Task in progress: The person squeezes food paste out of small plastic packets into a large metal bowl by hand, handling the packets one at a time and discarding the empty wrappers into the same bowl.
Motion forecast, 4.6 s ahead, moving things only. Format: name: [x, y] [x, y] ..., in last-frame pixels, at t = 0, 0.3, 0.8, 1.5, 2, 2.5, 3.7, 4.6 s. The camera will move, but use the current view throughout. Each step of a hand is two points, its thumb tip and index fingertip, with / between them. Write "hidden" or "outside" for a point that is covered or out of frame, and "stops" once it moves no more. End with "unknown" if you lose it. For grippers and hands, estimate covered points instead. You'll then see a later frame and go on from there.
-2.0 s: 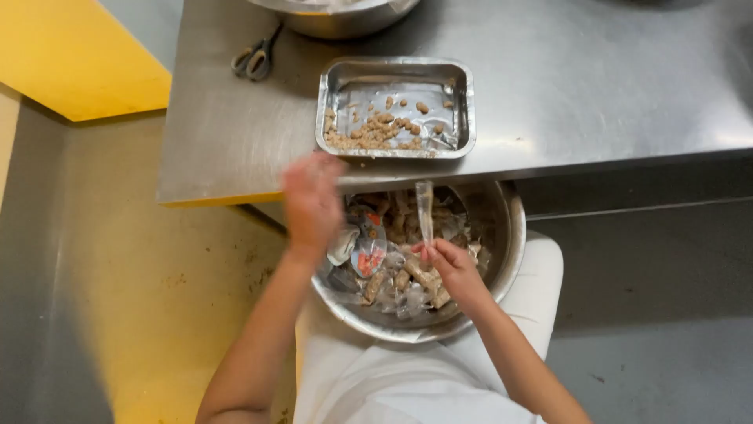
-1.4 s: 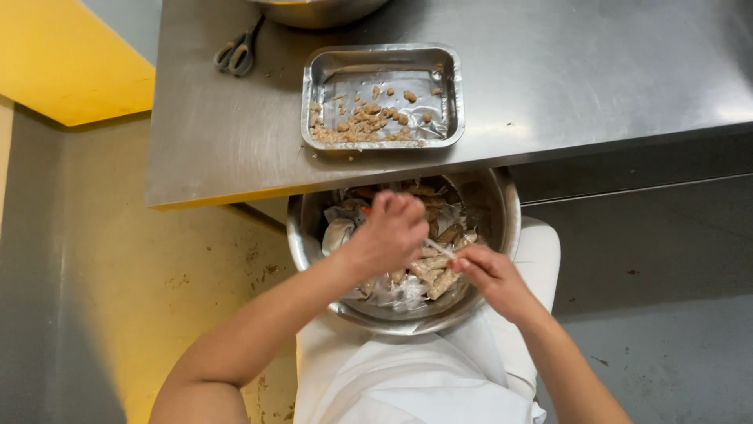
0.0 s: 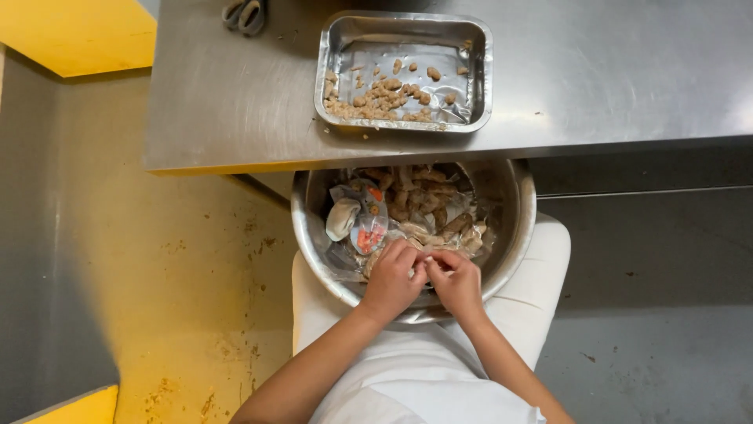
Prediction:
clear packet of brown paste: [426, 264] [422, 272] [422, 246] [380, 268] [334, 132] outside stops
clear packet of brown paste: hidden hidden hidden hidden hidden [434, 204] [425, 233] [446, 214]
left hand: [420, 265]/[420, 261] [418, 268]/[417, 262] [416, 235]/[418, 233] [381, 243]/[379, 257] [390, 142]/[383, 97] [434, 196]/[435, 201] [342, 158]/[341, 147] [436, 231]/[439, 231]
right hand: [427, 261]/[426, 254] [422, 261]/[425, 254] [423, 247]/[413, 251] [395, 277]/[394, 287] [427, 195]/[433, 187] [447, 188]/[430, 182] [429, 241]/[424, 245] [446, 212]/[440, 214]

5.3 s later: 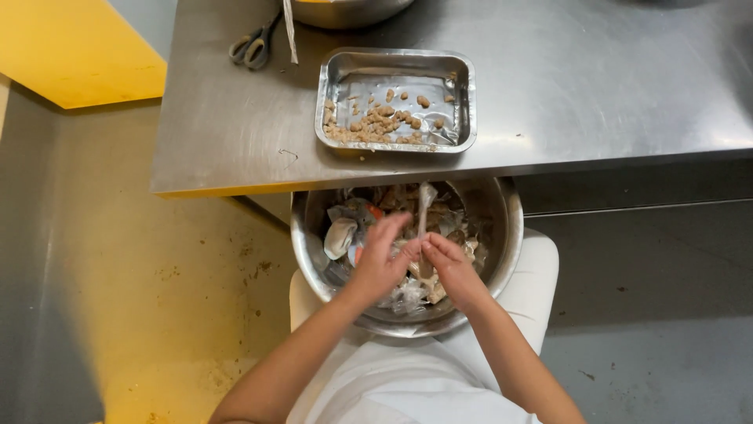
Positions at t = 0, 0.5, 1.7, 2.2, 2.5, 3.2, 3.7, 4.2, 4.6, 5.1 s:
clear packet of brown paste: [422, 241] [428, 253] [419, 277] [421, 278] [423, 276] [399, 267] [399, 247] hidden hidden hidden
clear packet of brown paste: hidden hidden hidden hidden hidden hidden hidden hidden [412, 230] [419, 247]
light blue floral cloth: [349, 231] [349, 231] [349, 231] [349, 231] [349, 231] [377, 247] [339, 227] stops
left hand: [420, 244]/[412, 218] [435, 258]/[443, 272] [416, 276]/[415, 274] [410, 273]/[413, 269] [413, 260]/[415, 256] [394, 247]/[398, 256] [392, 265]/[398, 242] [424, 259]/[428, 249] [392, 222]/[396, 211] [420, 238]/[424, 254]
right hand: [423, 245]/[413, 251] [435, 237]/[427, 241] [426, 270]/[423, 261] [416, 275]/[416, 270] [418, 268]/[413, 270] [392, 274]/[390, 276] [409, 220]/[401, 214] [431, 228]/[427, 219] [429, 252]/[431, 228] [414, 266]/[407, 271]

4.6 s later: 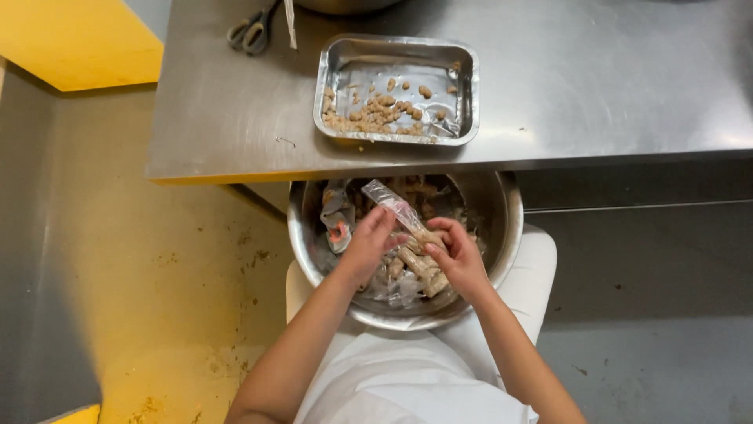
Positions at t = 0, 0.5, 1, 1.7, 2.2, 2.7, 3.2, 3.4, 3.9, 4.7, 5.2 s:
clear packet of brown paste: [412, 224] [418, 241] [397, 241] [433, 240] [431, 241] [432, 242] [414, 237] [421, 255] [415, 243] [408, 281] [404, 284]
light blue floral cloth: [338, 219] [338, 219] [338, 219] [338, 219] [338, 219] [338, 219] [338, 219] [338, 219] [338, 219] [338, 219] [334, 201]
left hand: [391, 215]/[396, 204] [419, 232]/[423, 248] [321, 167]/[304, 145] [422, 244]/[421, 239] [289, 143]/[286, 141] [408, 231]/[411, 225] [387, 219]/[377, 215] [433, 249]/[440, 251] [412, 229]/[413, 214] [405, 278]/[408, 271] [363, 217]/[365, 209]
right hand: [428, 247]/[431, 223] [413, 260]/[405, 265] [413, 262]/[410, 269] [433, 239]/[430, 235] [430, 244]/[426, 240] [433, 240]/[426, 240] [418, 250]/[411, 256] [425, 247]/[423, 244] [420, 245]/[420, 236] [407, 281]/[407, 276] [400, 266]/[391, 270]

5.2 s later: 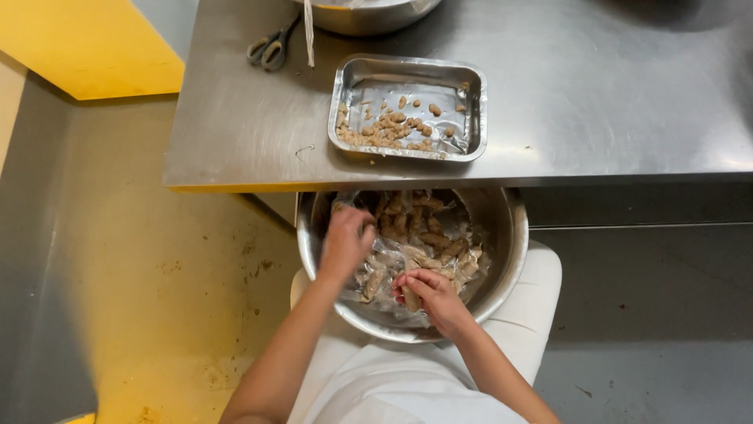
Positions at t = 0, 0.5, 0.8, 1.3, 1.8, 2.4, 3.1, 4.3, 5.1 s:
clear packet of brown paste: [411, 294] [381, 278] [395, 247] hidden hidden hidden hidden hidden hidden
clear packet of brown paste: hidden hidden hidden [441, 236] [439, 242] [415, 248] [446, 242] [430, 236] [430, 266]
light blue floral cloth: [345, 212] [381, 241] [372, 243] stops
left hand: [371, 228]/[373, 221] [367, 248]/[374, 258] [410, 262]/[402, 234] [427, 256]/[428, 236] [440, 238]/[449, 247] [322, 182]/[306, 152] [425, 261]/[420, 265] [433, 259]/[441, 270] [423, 269]/[422, 270]
right hand: [407, 276]/[398, 280] [380, 281]/[377, 288] [415, 235]/[403, 224] [441, 239]/[442, 239] [435, 255]/[419, 240] [427, 270]/[425, 280] [441, 245]/[438, 247] [444, 228]/[442, 231] [431, 264]/[427, 254]

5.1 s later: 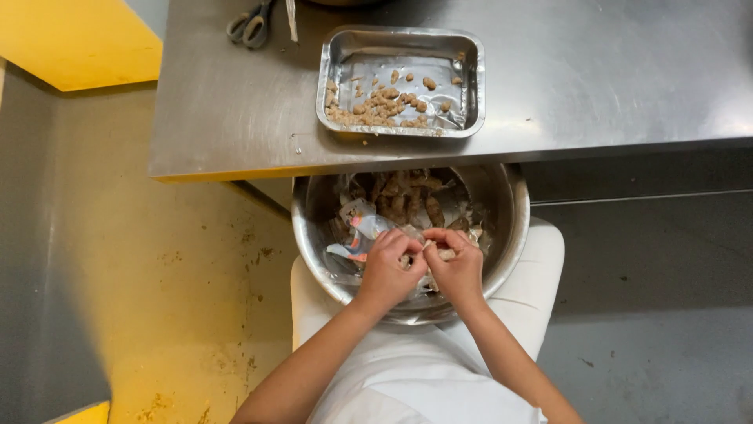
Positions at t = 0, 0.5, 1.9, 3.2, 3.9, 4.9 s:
clear packet of brown paste: [428, 249] [421, 271] hidden hidden hidden hidden
clear packet of brown paste: hidden hidden hidden [424, 237] [445, 233] [453, 224]
left hand: [421, 251]/[420, 252] [409, 266]/[412, 261] [401, 228]/[410, 215] [421, 222]/[420, 248] [301, 172]/[311, 170] [422, 235]/[438, 239]
right hand: [429, 246]/[425, 236] [414, 268]/[412, 262] [437, 235]/[426, 227] [418, 247]/[401, 250] [444, 230]/[440, 230] [447, 223]/[444, 226]

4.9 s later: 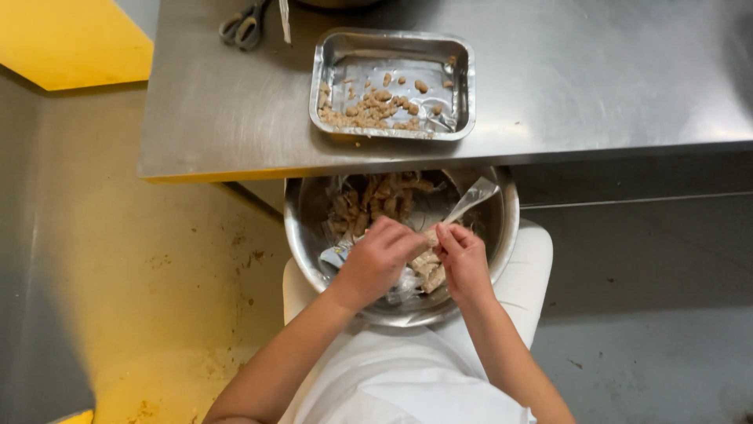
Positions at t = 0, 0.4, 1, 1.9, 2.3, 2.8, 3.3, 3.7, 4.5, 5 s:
clear packet of brown paste: [442, 226] [428, 236] [411, 253] [413, 255] [416, 271] [413, 254] [395, 276] hidden hidden hidden
clear packet of brown paste: hidden hidden hidden hidden hidden hidden hidden hidden [439, 246] [414, 228]
light blue floral cloth: [340, 256] [340, 256] [340, 256] [340, 256] [340, 256] [384, 255] [385, 251] [357, 216] stops
left hand: [412, 238]/[428, 241] [294, 143]/[293, 131] [409, 226]/[412, 241] [407, 251]/[407, 245] [402, 266]/[405, 263] [387, 257]/[386, 251] [362, 238]/[369, 239] [383, 232]/[392, 218] [442, 218]/[448, 221] [409, 196]/[417, 217]
right hand: [437, 225]/[434, 228] [418, 236]/[418, 245] [420, 239]/[421, 234] [414, 253]/[416, 241] [412, 268]/[404, 262] [418, 253]/[408, 260] [391, 279]/[387, 282] [432, 236]/[428, 221] [421, 259]/[419, 238] [423, 241]/[417, 256]

